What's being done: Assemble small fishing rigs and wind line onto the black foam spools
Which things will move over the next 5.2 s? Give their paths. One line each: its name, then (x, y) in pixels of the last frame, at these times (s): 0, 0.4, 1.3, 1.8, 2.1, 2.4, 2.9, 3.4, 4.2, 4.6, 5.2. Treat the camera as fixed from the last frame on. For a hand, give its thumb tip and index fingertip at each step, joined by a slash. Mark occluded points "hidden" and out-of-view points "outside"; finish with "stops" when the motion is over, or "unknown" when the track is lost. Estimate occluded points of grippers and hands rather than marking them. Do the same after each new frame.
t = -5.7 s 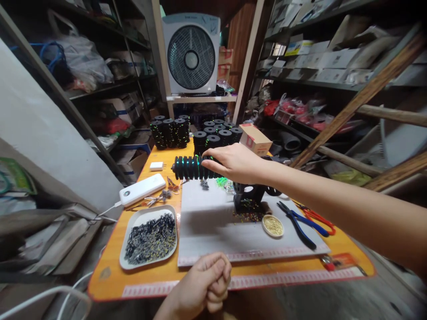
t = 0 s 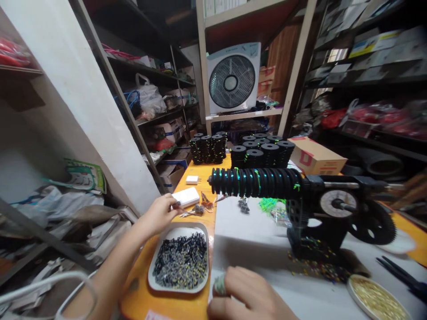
orange rubber stopper bundle on wires: (176, 205) (200, 255) (209, 276) (215, 283) (191, 286) (172, 293) (178, 292) (185, 292) (182, 219) stops
gray rubber stopper bundle on wires: (175, 206) (206, 262) (195, 289) (214, 300) (189, 300) (171, 305) (176, 304) (184, 304) (179, 222) (188, 237) (214, 277)
left hand: (183, 211)/(184, 216) (188, 265)/(199, 253) (221, 280)/(217, 277) (223, 284)/(224, 291) (210, 291)/(208, 305) (191, 299)/outside (193, 301)/outside (204, 302)/(205, 318) (183, 222)/(187, 222) (182, 219)/(181, 217) (224, 278)/(224, 288)
right hand: (213, 310)/(213, 307) (224, 283)/(217, 288) (224, 298)/(216, 300) (227, 285)/(219, 282) (226, 290)/(219, 295) (224, 290)/(215, 294) (221, 295)/(213, 306) (219, 312)/(207, 306) (232, 288)/(234, 298) (225, 279)/(221, 283) (226, 276)/(219, 276)

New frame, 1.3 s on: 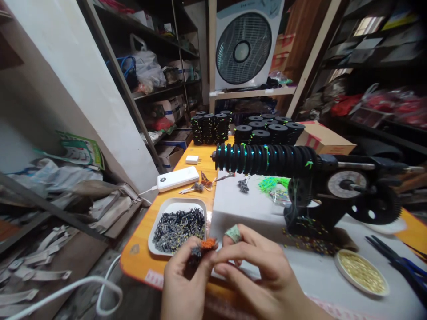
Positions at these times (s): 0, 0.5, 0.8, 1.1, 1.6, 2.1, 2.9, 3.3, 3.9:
orange rubber stopper bundle on wires: (209, 244) (215, 250) (191, 251) (171, 257) (177, 256) (185, 257) (182, 193) stops
gray rubber stopper bundle on wires: (195, 254) (214, 265) (189, 263) (170, 267) (174, 266) (183, 266) (179, 196) (188, 208) (215, 245)
left hand: (220, 248)/(216, 246) (222, 251)/(222, 258) (210, 257)/(206, 268) (190, 263)/(189, 281) (192, 264)/(195, 285) (203, 266)/(203, 278) (183, 197)/(186, 198) (182, 194)/(181, 192) (223, 247)/(222, 255)
right hand: (223, 263)/(215, 264) (226, 253)/(219, 250) (224, 256)/(218, 261) (223, 256)/(214, 260) (220, 260)/(212, 269) (217, 274)/(206, 269) (231, 255)/(233, 263) (224, 247)/(220, 251) (225, 245)/(218, 245)

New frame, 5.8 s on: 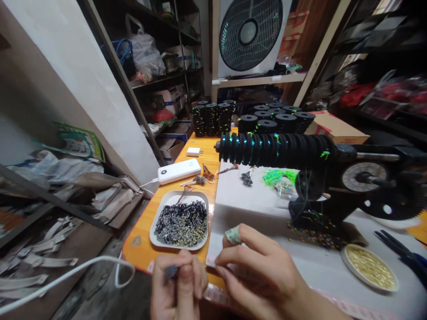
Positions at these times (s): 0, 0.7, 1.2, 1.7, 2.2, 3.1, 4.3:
gray rubber stopper bundle on wires: (171, 271) (180, 213) (194, 216) (197, 221) (198, 229) (182, 241) (168, 238)
left hand: (182, 263)/(187, 269) (186, 221)/(188, 220) (192, 216)/(195, 223) (195, 224)/(195, 231) (199, 232)/(199, 237) (187, 237)/(194, 226) (188, 233)/(187, 238)
right hand: (229, 265)/(219, 271) (236, 258)/(227, 268) (237, 257)/(226, 266) (236, 258)/(227, 265) (237, 255)/(232, 265) (235, 254)/(226, 260) (230, 256)/(222, 260)

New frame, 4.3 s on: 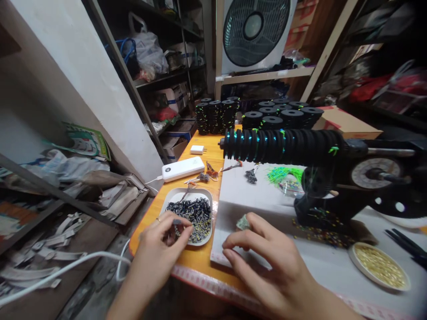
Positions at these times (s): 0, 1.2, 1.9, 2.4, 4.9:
gray rubber stopper bundle on wires: (173, 233) (194, 241) (194, 239) (191, 245) (149, 250)
small brass swivel connector: (190, 226) (226, 247) (224, 248) (225, 246) hidden
left hand: (192, 228)/(192, 234) (228, 248)/(217, 250) (223, 245)/(217, 249) (232, 251)/(218, 255) (175, 248)/(176, 240)
right hand: (235, 251)/(227, 255) (235, 259)/(240, 263) (235, 261)/(244, 266) (235, 247)/(225, 249) (208, 288)/(205, 289)

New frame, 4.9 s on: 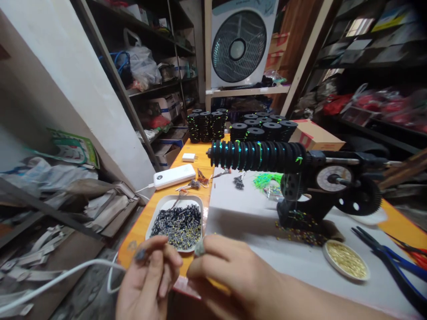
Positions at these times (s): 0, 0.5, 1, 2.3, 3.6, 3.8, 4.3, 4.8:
orange rubber stopper bundle on wires: (182, 193) (182, 193) (182, 193) (182, 193) (192, 233) (193, 241) (182, 241) (191, 249)
gray rubber stopper bundle on wires: (140, 255) (183, 249) (171, 257) (153, 256) (169, 237) (172, 245) (163, 249) (172, 266)
left hand: (166, 252)/(166, 245) (196, 249)/(197, 243) (183, 252)/(185, 269) (161, 250)/(165, 263) (194, 238)/(192, 240) (196, 242)/(196, 243) (189, 244)/(185, 246) (200, 247)/(195, 257)
right hand: (195, 286)/(193, 288) (196, 245)/(193, 250) (201, 250)/(194, 254) (198, 264)/(196, 266) (208, 228)/(202, 232) (202, 239)/(196, 242) (206, 236)/(201, 241) (204, 241)/(198, 244)

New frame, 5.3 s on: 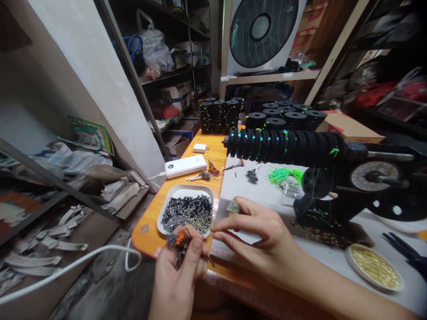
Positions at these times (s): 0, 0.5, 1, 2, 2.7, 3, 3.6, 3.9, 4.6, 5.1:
orange rubber stopper bundle on wires: (181, 237) (179, 240) (180, 240) (224, 233) (227, 228) stops
gray rubber stopper bundle on wires: (171, 239) (169, 242) (171, 242) (210, 231) (222, 238) (210, 234) (203, 236) (206, 236) (213, 240) (202, 235)
left hand: (203, 236)/(203, 245) (201, 240)/(197, 247) (202, 240)/(199, 242) (222, 238)/(222, 214) (228, 239)/(230, 252) (222, 235)/(218, 248) (216, 239)/(213, 255) (217, 238)/(215, 255) (224, 245)/(219, 252) (218, 237)/(218, 239)
right hand: (220, 233)/(212, 235) (220, 236)/(212, 238) (219, 236)/(210, 239) (237, 242)/(231, 244) (236, 238)/(228, 239) (241, 239)/(231, 237) (240, 243)/(228, 241) (241, 242)/(229, 241) (241, 261)/(230, 257) (242, 270)/(239, 269)

